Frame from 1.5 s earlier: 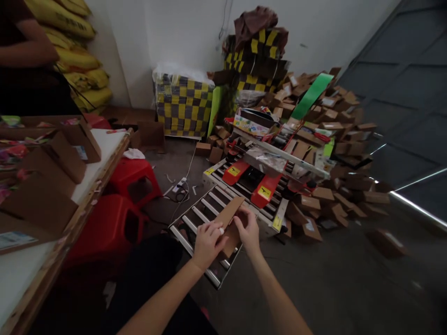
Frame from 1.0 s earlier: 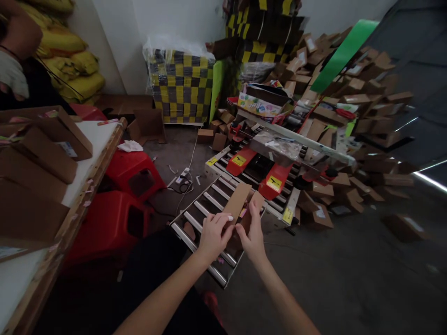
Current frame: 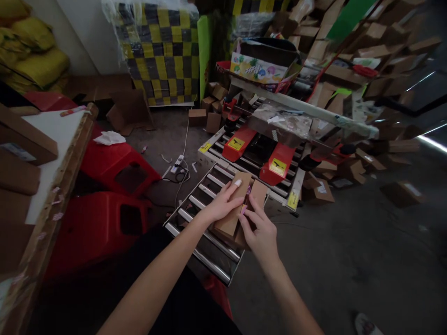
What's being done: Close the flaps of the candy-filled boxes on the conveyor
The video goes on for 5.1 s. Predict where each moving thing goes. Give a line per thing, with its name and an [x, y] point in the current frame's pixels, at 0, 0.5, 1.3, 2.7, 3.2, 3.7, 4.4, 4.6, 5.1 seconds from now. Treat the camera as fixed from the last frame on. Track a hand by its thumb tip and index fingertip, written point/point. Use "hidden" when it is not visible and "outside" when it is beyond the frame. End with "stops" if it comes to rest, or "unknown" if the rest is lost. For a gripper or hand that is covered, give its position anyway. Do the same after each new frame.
candy-filled cardboard box: [241, 208] [241, 207] [243, 190] hidden hidden hidden hidden hidden hidden
candy-filled cardboard box: [13, 237] [13, 237] [13, 237] [3, 243] [224, 209] [224, 205] [223, 210] [221, 205] [231, 211]
left hand: [242, 198]/[240, 181] [240, 197]/[240, 181] [224, 184]/[223, 177] unknown
right hand: [241, 216]/[237, 211] [244, 209]/[240, 208] [229, 212]/[236, 185] outside [249, 220]/[254, 199] [245, 222]/[237, 217] [247, 210]/[240, 201] [227, 218]/[218, 214] [244, 212]/[243, 199]

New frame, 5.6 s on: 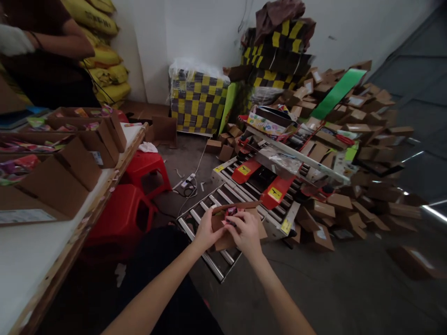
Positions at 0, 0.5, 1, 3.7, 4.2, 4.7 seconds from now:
candy-filled cardboard box: [40, 184] [40, 184] [40, 184] hidden [230, 226] [232, 232]
left hand: [227, 229]/[218, 209] [225, 227]/[225, 212] [226, 230]/[226, 235] unknown
right hand: [228, 225]/[227, 220] [232, 215]/[232, 216] [229, 234]/[239, 217] unknown

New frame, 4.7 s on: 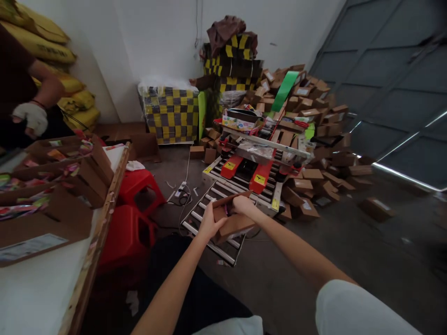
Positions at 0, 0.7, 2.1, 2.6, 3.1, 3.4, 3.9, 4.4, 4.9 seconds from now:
candy-filled cardboard box: [233, 216] [232, 213] [236, 180] hidden hidden hidden hidden hidden hidden
candy-filled cardboard box: [40, 223] [40, 223] [40, 223] [30, 213] [92, 209] [224, 214] [239, 214] [234, 210] [235, 220]
left hand: [225, 218]/[215, 198] [225, 216]/[216, 206] [118, 249]/[113, 243] outside [45, 255]/[55, 246] [194, 225]/[196, 220] [210, 210]/[203, 200] [208, 210]/[209, 200] [215, 212]/[219, 201]

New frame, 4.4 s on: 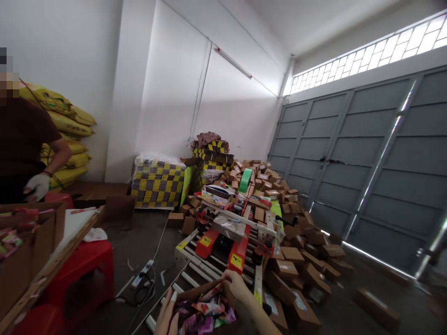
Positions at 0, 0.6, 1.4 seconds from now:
candy-filled cardboard box: [204, 312] [203, 331] [202, 310]
left hand: [173, 313]/[177, 295] [181, 316]/[188, 295] outside/[224, 315]
right hand: [225, 285]/[222, 286] [217, 302]/[219, 277] [231, 325]/[230, 296]

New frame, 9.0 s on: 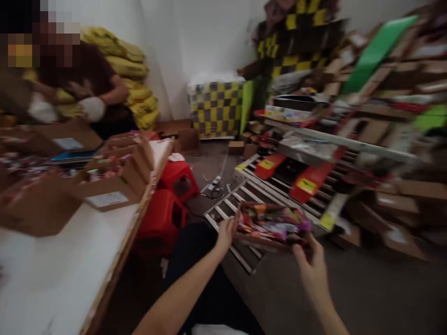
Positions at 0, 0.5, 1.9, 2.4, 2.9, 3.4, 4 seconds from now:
candy-filled cardboard box: [272, 228] [266, 220] [263, 222] [262, 217] [269, 223] [266, 225] [266, 214]
right hand: [299, 244]/[307, 231] [275, 232]/[272, 229] [263, 217]/[261, 222] [272, 209]/[274, 195] [275, 226]/[273, 211] [270, 219]/[274, 203] [252, 235]/[261, 210]

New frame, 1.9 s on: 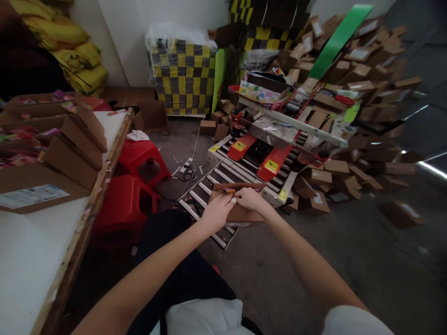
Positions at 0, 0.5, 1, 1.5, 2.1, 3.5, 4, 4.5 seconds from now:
candy-filled cardboard box: [40, 179] [40, 179] [40, 179] [40, 179] [40, 179] [68, 232] [228, 197] [225, 199]
left hand: [228, 210]/[239, 201] [234, 200]/[237, 198] [237, 201]/[234, 190] [240, 199]/[233, 192] [226, 191]/[226, 191] unknown
right hand: [236, 198]/[234, 202] [245, 190]/[247, 176] [246, 205]/[245, 191] [241, 199]/[245, 184] [226, 215]/[234, 192] [119, 212]/[115, 185] [262, 200]/[255, 188] [236, 215]/[233, 198]

